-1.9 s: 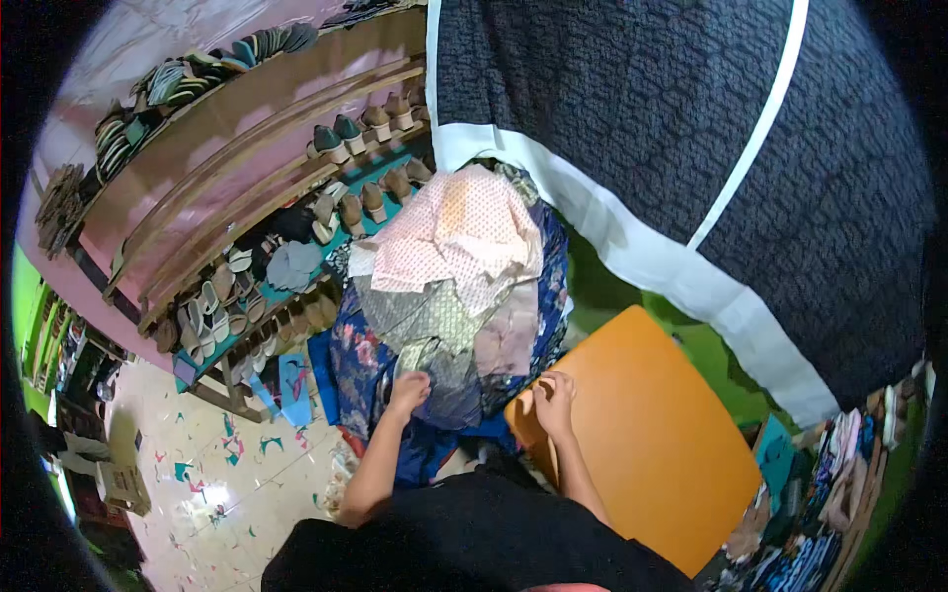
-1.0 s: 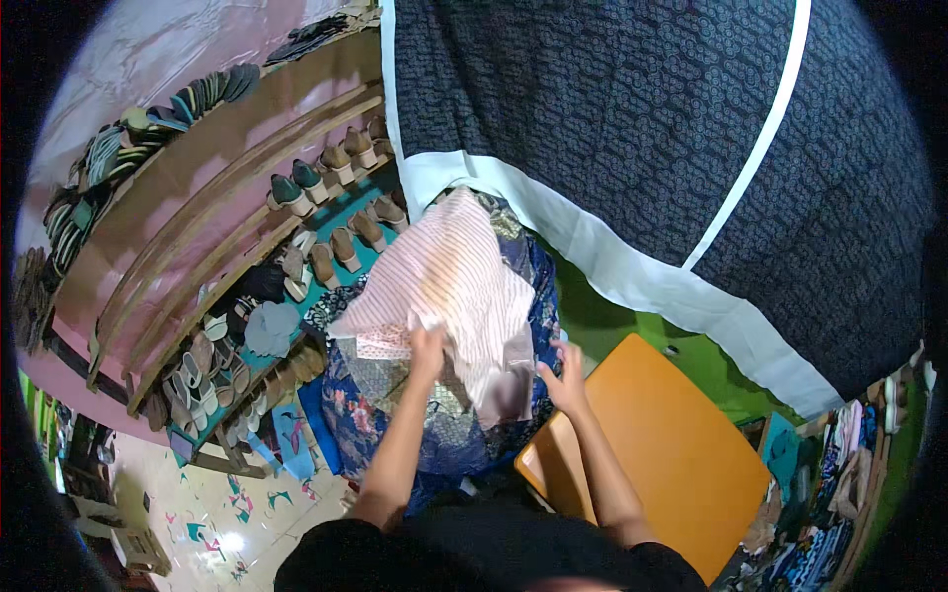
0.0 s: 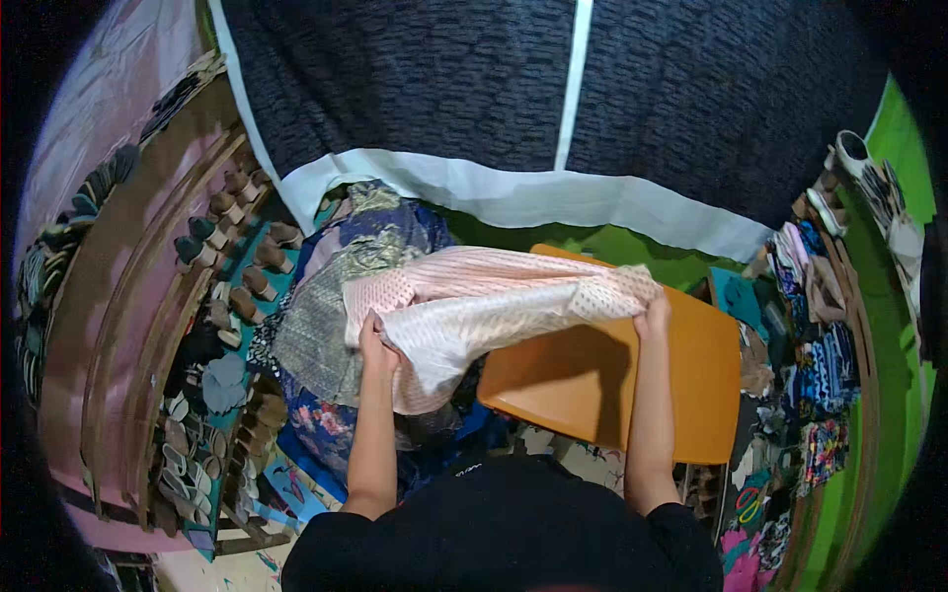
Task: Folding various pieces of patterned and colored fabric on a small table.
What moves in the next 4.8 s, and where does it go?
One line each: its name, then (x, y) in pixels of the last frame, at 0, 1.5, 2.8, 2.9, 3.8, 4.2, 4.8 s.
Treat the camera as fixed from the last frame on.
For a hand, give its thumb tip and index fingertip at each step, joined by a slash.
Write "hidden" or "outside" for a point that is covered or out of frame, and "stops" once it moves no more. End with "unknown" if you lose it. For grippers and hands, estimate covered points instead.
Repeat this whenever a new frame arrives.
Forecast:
pale pink dotted satin fabric: (474, 300) (631, 357) (631, 353) (640, 352) (676, 267) (649, 291) (633, 338)
left hand: (370, 310)/(378, 317) (531, 216)/(521, 222) (504, 353)/(501, 348) (498, 358)/(498, 353) (547, 194)/(562, 191) (502, 313)/(494, 311) (425, 378)/(416, 376)
right hand: (655, 283)/(645, 274) (691, 375)/(695, 370) (688, 410)/(705, 400) (692, 413)/(707, 404) (756, 278)/(750, 274) (732, 364)/(734, 365) (742, 390)/(743, 398)

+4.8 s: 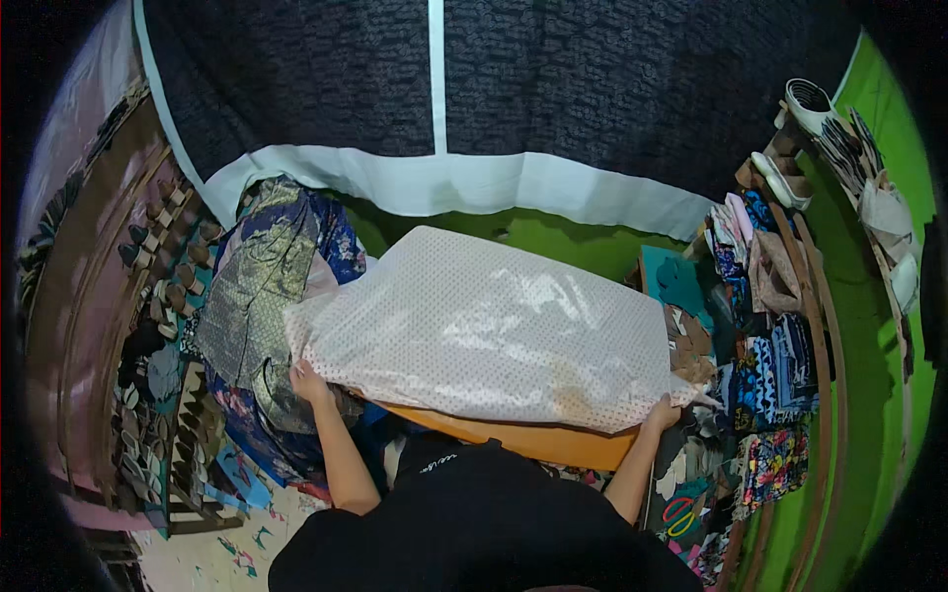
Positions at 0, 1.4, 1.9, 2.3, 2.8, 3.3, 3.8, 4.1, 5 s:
pale pink dotted satin fabric: (496, 329) (440, 391) (386, 411) (360, 403) (362, 396) (364, 397) (361, 400) (358, 407) (389, 363)
left hand: (303, 364)/(299, 362) (258, 392)/(253, 399) (229, 386)/(235, 387) (287, 412)/(284, 387) (287, 405)/(296, 406) (294, 402)/(302, 396) (293, 402)/(307, 402) (294, 408)/(313, 411) (393, 419)/(382, 407)
right hand: (666, 390)/(671, 397) (669, 506)/(656, 507) (614, 400)/(622, 392) (288, 419)/(288, 409) (300, 435)/(303, 426) (311, 455)/(311, 448) (311, 447)/(309, 441) (308, 444)/(302, 429) (353, 233)/(356, 231)

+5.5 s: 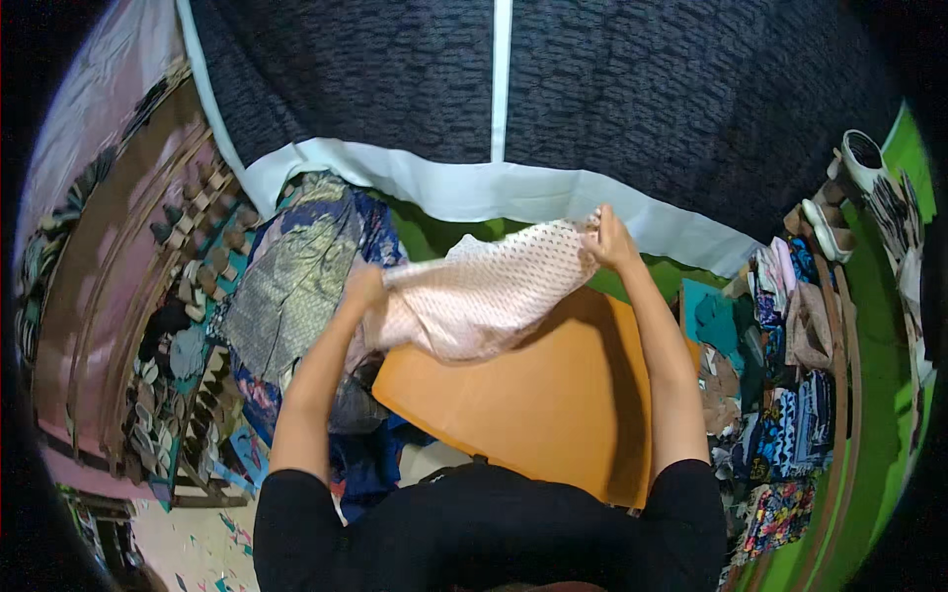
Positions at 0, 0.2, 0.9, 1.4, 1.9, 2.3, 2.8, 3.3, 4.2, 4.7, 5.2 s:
pale pink dotted satin fabric: (481, 293) (532, 213) (602, 285) (581, 340) (557, 362) (552, 368) (578, 353) (616, 184) (523, 396) (498, 448) (477, 456)
left hand: (388, 289)/(379, 283) (420, 155)/(414, 154) (473, 213)/(479, 212) (415, 308)/(410, 301) (377, 349)/(378, 344) (406, 387)/(403, 378) (476, 292)/(487, 298) (455, 97)/(463, 101) (390, 427)/(390, 426) (352, 479)/(356, 478) (352, 498)/(352, 495)
right hand: (590, 228)/(598, 215) (653, 203)/(657, 192) (714, 357)/(720, 341) (692, 412)/(694, 410) (645, 453)/(647, 449) (636, 462)/(639, 451) (668, 399)/(671, 391) (776, 256)/(776, 247) (631, 475)/(633, 471) (609, 537)/(607, 534) (610, 497)/(637, 496)

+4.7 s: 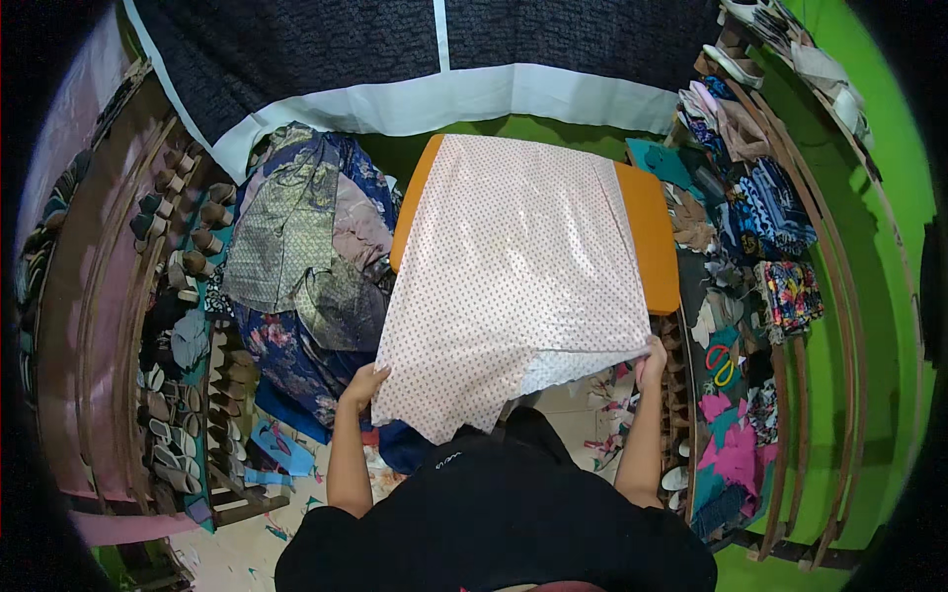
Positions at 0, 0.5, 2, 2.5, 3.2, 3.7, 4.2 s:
pale pink dotted satin fabric: (515, 274) (501, 273) (428, 264) (430, 289) (529, 63) (540, 33) (525, 213)
left hand: (387, 369)/(390, 371) (393, 388)/(391, 388) (400, 373)/(417, 368) (364, 319)/(382, 315) (475, 20)/(489, 20) outside (470, 242)/(478, 246)
right hand: (647, 338)/(644, 337) (631, 276)/(653, 269) (448, 358)/(448, 343) (489, 316)/(472, 319) (582, 43)/(574, 40) outside (572, 238)/(570, 239)

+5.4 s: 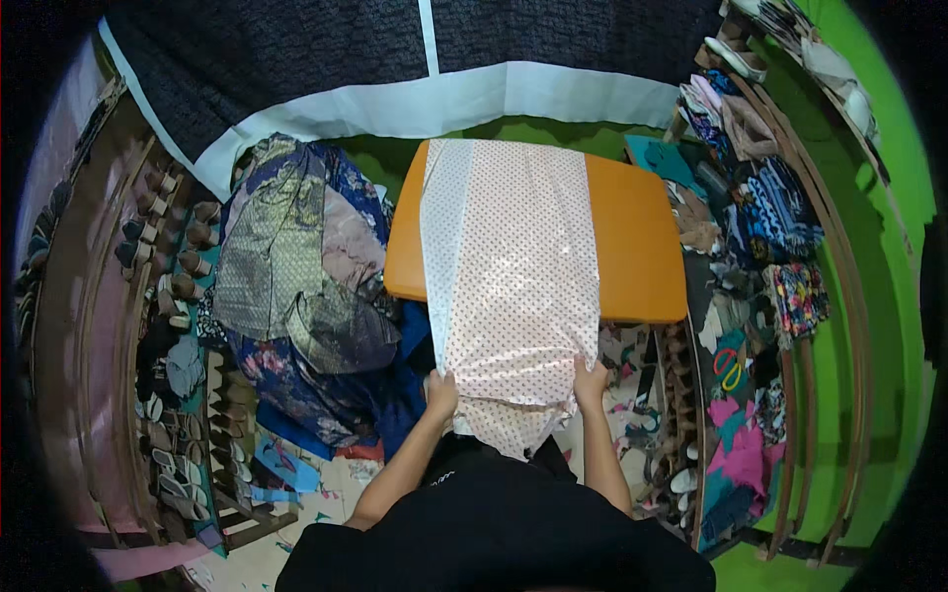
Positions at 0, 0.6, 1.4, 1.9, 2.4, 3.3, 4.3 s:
pale pink dotted satin fabric: (512, 289) (515, 330) (574, 466) (611, 590) (556, 471) (540, 175) (502, 219)
left hand: (450, 370)/(450, 370) (454, 437)/(448, 433) (489, 562)/(482, 538) outside (406, 581)/(413, 561) (456, 163)/(458, 162) (437, 279)/(401, 272)
right hand: (582, 355)/(584, 356) (569, 431)/(573, 420) (649, 536)/(630, 516) (692, 591)/outside (694, 512)/(725, 494) (647, 182)/(637, 174) (571, 271)/(604, 256)

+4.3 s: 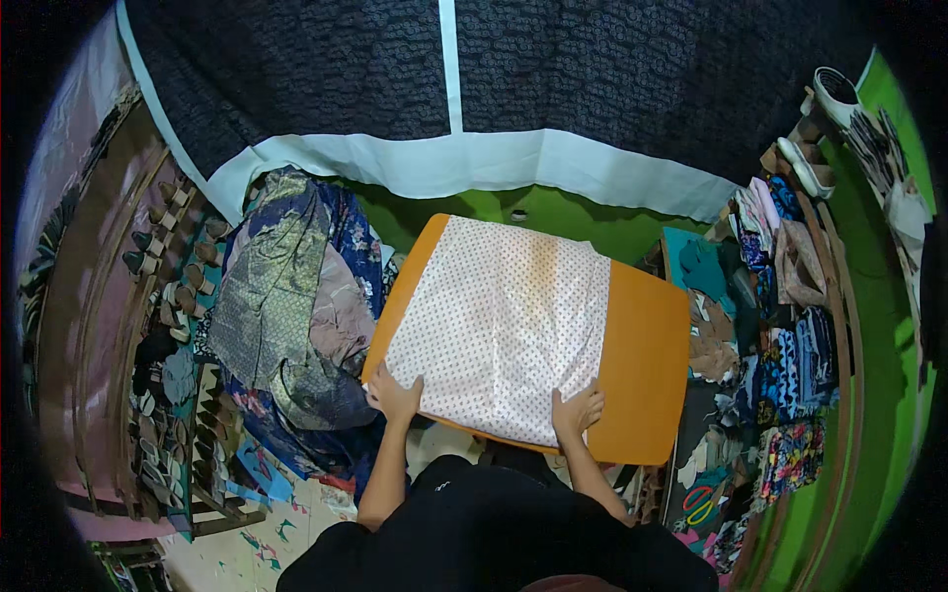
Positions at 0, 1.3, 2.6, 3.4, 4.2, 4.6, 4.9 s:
pale pink dotted satin fabric: (501, 326) (440, 501) (504, 321) (470, 405) (512, 335) (511, 323) (508, 321)
left hand: (420, 377)/(386, 361) (313, 508)/(330, 492) (415, 381)/(412, 384) (365, 452)/(378, 442) (427, 248)/(449, 260) (420, 370)/(420, 377) (431, 349)/(431, 353)
right hand: (561, 392)/(601, 382) outside/(545, 583) (561, 401)/(587, 400) (550, 517)/(583, 493) (650, 309)/(616, 325) (585, 383)/(618, 384) (573, 397)/(597, 392)

